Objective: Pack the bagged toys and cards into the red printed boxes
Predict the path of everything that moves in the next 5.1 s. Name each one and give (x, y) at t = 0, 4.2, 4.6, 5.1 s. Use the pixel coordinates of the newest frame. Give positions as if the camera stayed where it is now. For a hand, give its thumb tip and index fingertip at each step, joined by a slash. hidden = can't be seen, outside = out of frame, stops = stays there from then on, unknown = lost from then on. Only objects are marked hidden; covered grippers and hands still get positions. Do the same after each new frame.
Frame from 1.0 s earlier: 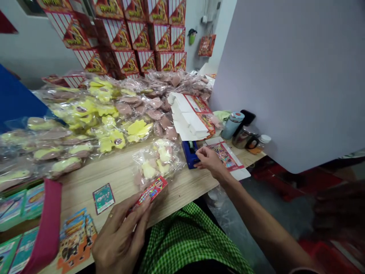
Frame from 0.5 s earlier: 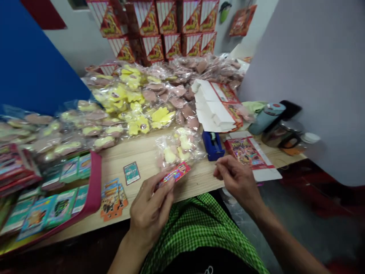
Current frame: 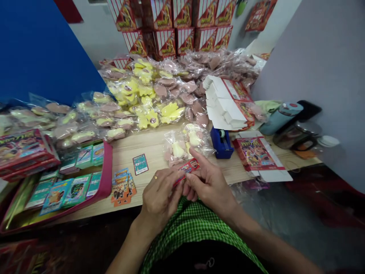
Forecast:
red printed box: (186, 169) (92, 121) (90, 121) (96, 129)
left hand: (180, 181)/(184, 173) (84, 136)/(89, 125) (81, 133)/(84, 128) (59, 127)/(54, 119)
right hand: (183, 175)/(187, 149) (104, 130)/(93, 124) (93, 125)/(85, 122) (76, 106)/(87, 119)

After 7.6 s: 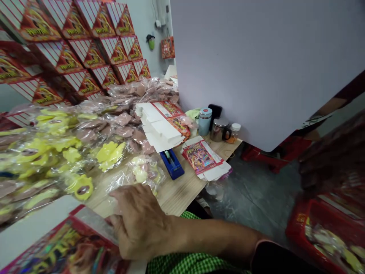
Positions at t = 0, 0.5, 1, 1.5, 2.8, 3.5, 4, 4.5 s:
red printed box: (66, 247) (101, 247) (127, 247) (145, 266) outside outside (112, 237) (112, 240)
right hand: (107, 230)/(100, 210) (124, 227)/(116, 213) (126, 219)/(130, 229) (144, 228)/(133, 220) (136, 255)/(145, 260) (147, 243)/(139, 258) (172, 167)/(174, 169) (180, 180)/(183, 184)

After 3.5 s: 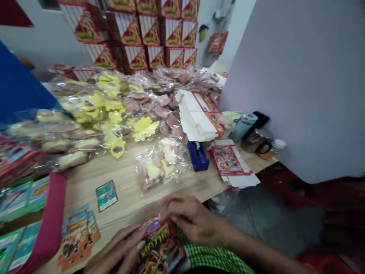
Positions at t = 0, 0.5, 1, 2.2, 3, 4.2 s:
red printed box: (160, 245) (147, 195) (146, 197) (144, 195) (146, 214) (138, 216)
bagged yellow and brown toy: (152, 170) (152, 170) (152, 170) (152, 170) (152, 170) (139, 192)
left hand: (131, 247)/(140, 232) (139, 215)/(146, 200) (141, 213)/(147, 203) (147, 199)/(146, 196) (114, 221)/(111, 226) (150, 222)/(116, 195)
right hand: (175, 214)/(168, 222) (202, 158)/(203, 160) (207, 173)/(209, 177) (147, 202)/(157, 166) (191, 170)/(182, 165) (166, 198)/(161, 174)

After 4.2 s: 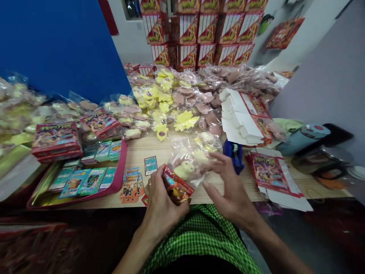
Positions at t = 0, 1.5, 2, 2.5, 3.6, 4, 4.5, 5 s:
red printed box: (177, 186) (182, 201) (182, 201) (185, 200) (175, 179) (177, 180) (174, 180) (200, 176)
green trading card: (151, 165) hidden (149, 170) (192, 162) hidden hidden hidden hidden
orange picture card: (130, 189) (132, 184) (158, 162) (193, 152) hidden hidden hidden hidden
left hand: (184, 196)/(166, 165) (128, 197)/(136, 191) (135, 176)/(135, 176) (184, 181)/(181, 183) (159, 186)/(164, 177) (167, 186)/(164, 175) (167, 190)/(174, 181) (189, 186)/(204, 178)

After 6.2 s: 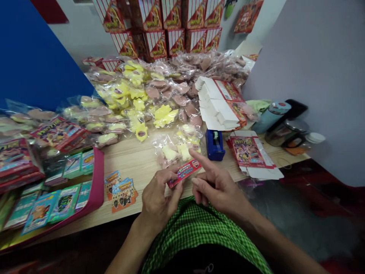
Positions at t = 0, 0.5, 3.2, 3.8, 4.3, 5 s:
red printed box: (184, 173) (186, 170) (59, 130) stops
red printed box: (250, 151) (250, 151) (191, 191) (192, 184) (191, 197) (189, 211)
left hand: (179, 181)/(179, 179) (180, 183)/(188, 174) (176, 193)/(183, 169) (178, 176)/(179, 167) (170, 190)/(156, 176) (158, 199)/(162, 192)
right hand: (189, 182)/(184, 154) (185, 180)/(186, 153) (194, 182)/(180, 168) (192, 170)/(185, 161) (197, 173)/(194, 166) (191, 187)/(182, 183)

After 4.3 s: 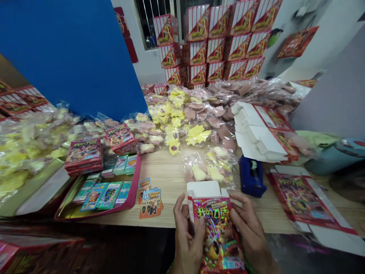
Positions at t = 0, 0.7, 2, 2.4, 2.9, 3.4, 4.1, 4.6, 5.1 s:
red printed box: (214, 231) (211, 249) (215, 200) (218, 198) (216, 199) (214, 197) (214, 194) (205, 216) (199, 214)
left hand: (202, 215)/(186, 195) (190, 221)/(192, 214) (191, 203)/(200, 196) (201, 210)/(209, 204) (201, 210)/(210, 207) (203, 212)/(211, 204) (214, 199)/(210, 203) (182, 211)/(177, 210) (201, 235)/(209, 199)
right hand: (233, 206)/(228, 196) (227, 220)/(217, 213) (266, 192)/(260, 183) (260, 182)/(263, 189) (253, 207)/(252, 216) (207, 206)/(208, 176) (207, 210)/(214, 182) (234, 191)/(228, 175) (220, 175)/(217, 170)

